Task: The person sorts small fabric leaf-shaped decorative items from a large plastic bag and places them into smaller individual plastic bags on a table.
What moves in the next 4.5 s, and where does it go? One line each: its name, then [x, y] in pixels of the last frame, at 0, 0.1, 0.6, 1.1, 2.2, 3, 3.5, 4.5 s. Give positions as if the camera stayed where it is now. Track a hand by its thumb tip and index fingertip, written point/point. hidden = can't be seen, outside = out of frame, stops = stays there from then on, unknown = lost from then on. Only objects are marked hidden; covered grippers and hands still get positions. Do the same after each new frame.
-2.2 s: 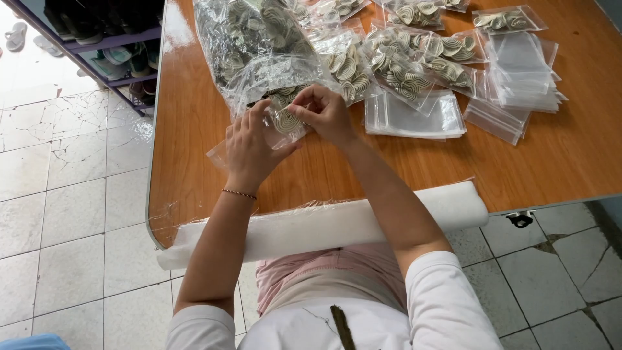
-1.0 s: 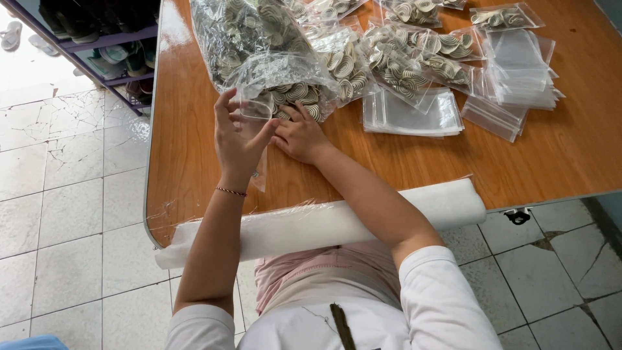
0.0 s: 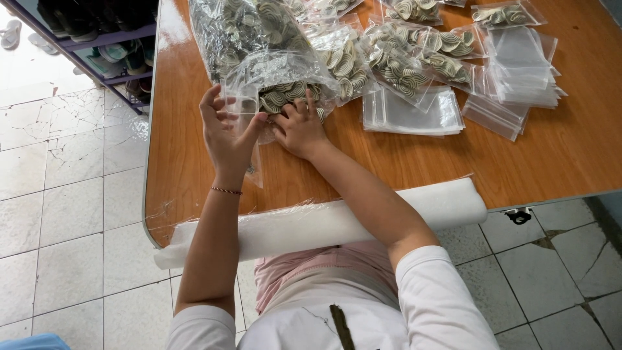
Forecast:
left hand: [266, 113]/[218, 89] [266, 113]/[218, 89] [268, 114]/[220, 89] [268, 114]/[222, 89] [275, 122]/[227, 91] [294, 146]/[261, 99] [285, 130]/[238, 92] [269, 120]/[220, 91]
right hand: [274, 130]/[276, 120] [273, 129]/[279, 119] [278, 132]/[287, 127] [293, 122]/[293, 116] [304, 104]/[302, 95] [300, 110]/[298, 99] [317, 100]/[317, 101] [317, 132]/[316, 114]

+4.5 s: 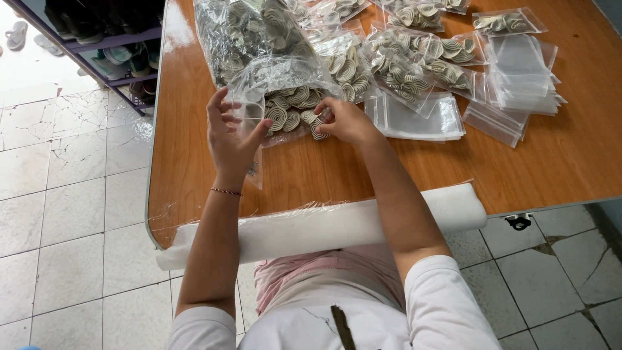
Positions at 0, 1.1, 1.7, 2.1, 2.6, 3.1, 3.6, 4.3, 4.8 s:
small clear zip bag: [251, 141] [262, 143] [263, 144] [287, 133] [296, 144] [292, 135] [283, 117] [278, 125] [278, 125]
spiral-striped leaf piece: [320, 128] [309, 114] [290, 131] [303, 111] [306, 122] [297, 123] [285, 109] [274, 121] [275, 128]
left hand: [272, 121]/[225, 91] [305, 150]/[272, 97] [307, 154]/[277, 97] [264, 121]/[255, 98] [290, 146]/[287, 142] [280, 127]/[281, 119] [270, 113]/[270, 108] [282, 118]/[285, 120] [272, 117]/[280, 108]
right hand: [319, 133]/[318, 116] [317, 102]/[316, 102] [298, 122]/[293, 126] [316, 105]/[310, 110] [315, 119]/[315, 115] [331, 77]/[317, 79] [296, 123]/[291, 118] [291, 118]/[291, 113] [289, 124]/[288, 118]

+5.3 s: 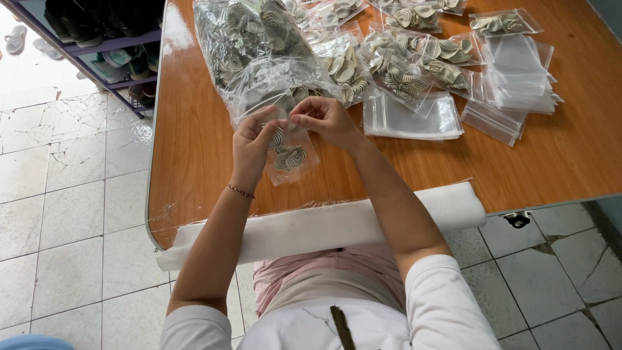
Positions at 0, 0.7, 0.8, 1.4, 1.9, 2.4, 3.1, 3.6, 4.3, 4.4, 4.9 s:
small clear zip bag: [279, 136] [266, 133] [265, 133] [267, 135] [276, 141] [283, 152] [284, 159] stops
spiral-striped leaf piece: [275, 137] [267, 134] [266, 135] [267, 138] [275, 144] [280, 151] [282, 158] [284, 159] stops
spiral-striped leaf piece: hidden [308, 120] [308, 120] [310, 119] [313, 120] [312, 99] [311, 100] [302, 105] [299, 113] [297, 115] [296, 123]
left hand: [276, 122]/[273, 104] [267, 118]/[265, 105] [265, 117]/[263, 105] [266, 118]/[260, 101] [278, 122]/[271, 103] [286, 127]/[286, 124] [292, 135]/[288, 125] [294, 136]/[290, 124] [292, 134]/[290, 121] [287, 131]/[289, 120] [285, 128]/[288, 122]
right hand: [291, 120]/[291, 115] [306, 107]/[305, 105] [311, 110]/[309, 107] [308, 129]/[307, 114] [311, 128]/[308, 115] [320, 98]/[315, 92] [309, 100]/[307, 94] [304, 106]/[306, 94] [302, 112]/[306, 101] [300, 111]/[300, 102] [300, 112]/[298, 107]

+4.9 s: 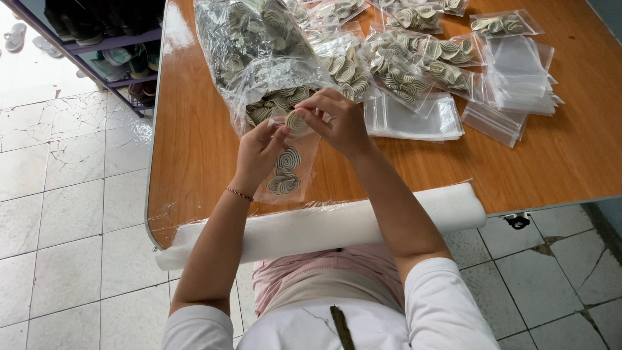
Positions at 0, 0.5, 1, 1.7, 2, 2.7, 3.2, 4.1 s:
small clear zip bag: [288, 159] [288, 160] [280, 135] [283, 130] [284, 132] [263, 132] [254, 130] [252, 128]
spiral-striped leaf piece: [289, 158] [291, 162] [284, 143] hidden hidden hidden hidden hidden
spiral-striped leaf piece: [297, 122] [296, 137] [278, 117] [283, 130] [284, 138] [264, 132] [257, 129] [255, 128]
left hand: [286, 127]/[289, 121] [283, 126]/[289, 122] [257, 108]/[269, 104] [284, 123]/[267, 97] [288, 122]/[282, 110] [262, 115]/[258, 112] [255, 108]/[248, 109] [251, 108]/[243, 103]
right hand: [301, 111]/[299, 106] [297, 113]/[293, 119] [305, 107]/[305, 98] [291, 116]/[290, 111] [285, 126]/[282, 120] [325, 87]/[316, 102] [301, 118]/[299, 114] [287, 147]/[298, 131]

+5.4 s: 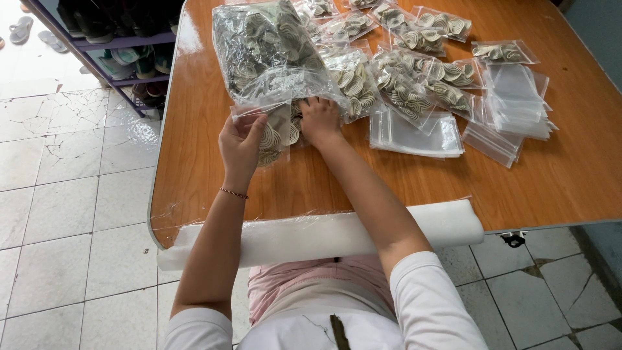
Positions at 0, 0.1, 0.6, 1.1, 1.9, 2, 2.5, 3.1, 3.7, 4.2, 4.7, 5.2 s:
small clear zip bag: [265, 132] [266, 132] [267, 134] [278, 136] [289, 139] [288, 139] [290, 141] [288, 142] [287, 142] [295, 153] [292, 164] [291, 161]
spiral-striped leaf piece: hidden hidden hidden [316, 103] [306, 113] [305, 114] [306, 115] [300, 128] hidden hidden [305, 138] [303, 134]
left hand: [268, 116]/[261, 114] [268, 117]/[260, 114] [269, 119]/[261, 115] [280, 122]/[274, 112] [290, 130]/[287, 119] [290, 130]/[287, 118] [294, 132]/[294, 124] [292, 136]/[288, 117] [288, 135]/[283, 115] [299, 142]/[293, 115] [295, 148]/[284, 105] [293, 144]/[283, 107]
right hand: [306, 118]/[303, 108] [307, 119]/[303, 107] [305, 110]/[303, 101] [316, 102]/[315, 94] [314, 113]/[305, 105] [313, 113]/[304, 105] [313, 112]/[303, 104] [299, 122]/[298, 118] [297, 144]/[285, 127] [294, 132]/[284, 124] [299, 126]/[298, 120] [304, 119]/[303, 117]

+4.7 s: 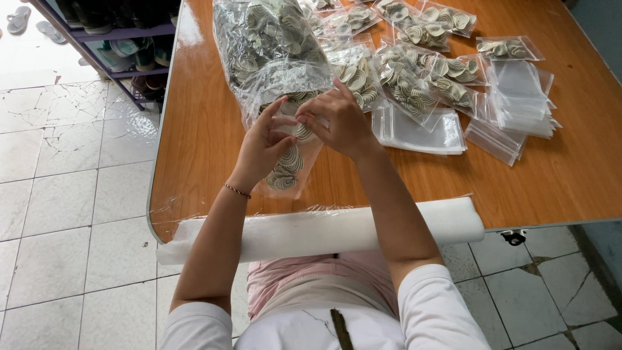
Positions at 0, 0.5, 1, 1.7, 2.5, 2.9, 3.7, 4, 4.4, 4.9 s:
small clear zip bag: [291, 157] [290, 154] [290, 157] [292, 157] [292, 158] [291, 159] [284, 131] [287, 132] [286, 120] [283, 118]
spiral-striped leaf piece: [304, 131] [302, 127] [303, 134] [307, 136] [306, 146] [304, 149] [293, 122] [289, 118] [288, 110] [286, 108]
left hand: [294, 141]/[283, 97] [292, 137]/[282, 99] [294, 138]/[283, 98] [296, 139]/[282, 97] [298, 142]/[285, 96] [296, 141]/[282, 95] [274, 117]/[260, 88] [286, 123]/[264, 87] [292, 137]/[257, 95] [285, 130]/[255, 93]
right hand: [299, 119]/[297, 113] [303, 112]/[303, 110] [306, 123]/[297, 117] [305, 118]/[303, 115] [304, 122]/[302, 131] [300, 119]/[297, 131] [296, 132]/[293, 117] [298, 121]/[297, 113] [299, 119]/[299, 109] [290, 135]/[290, 129]

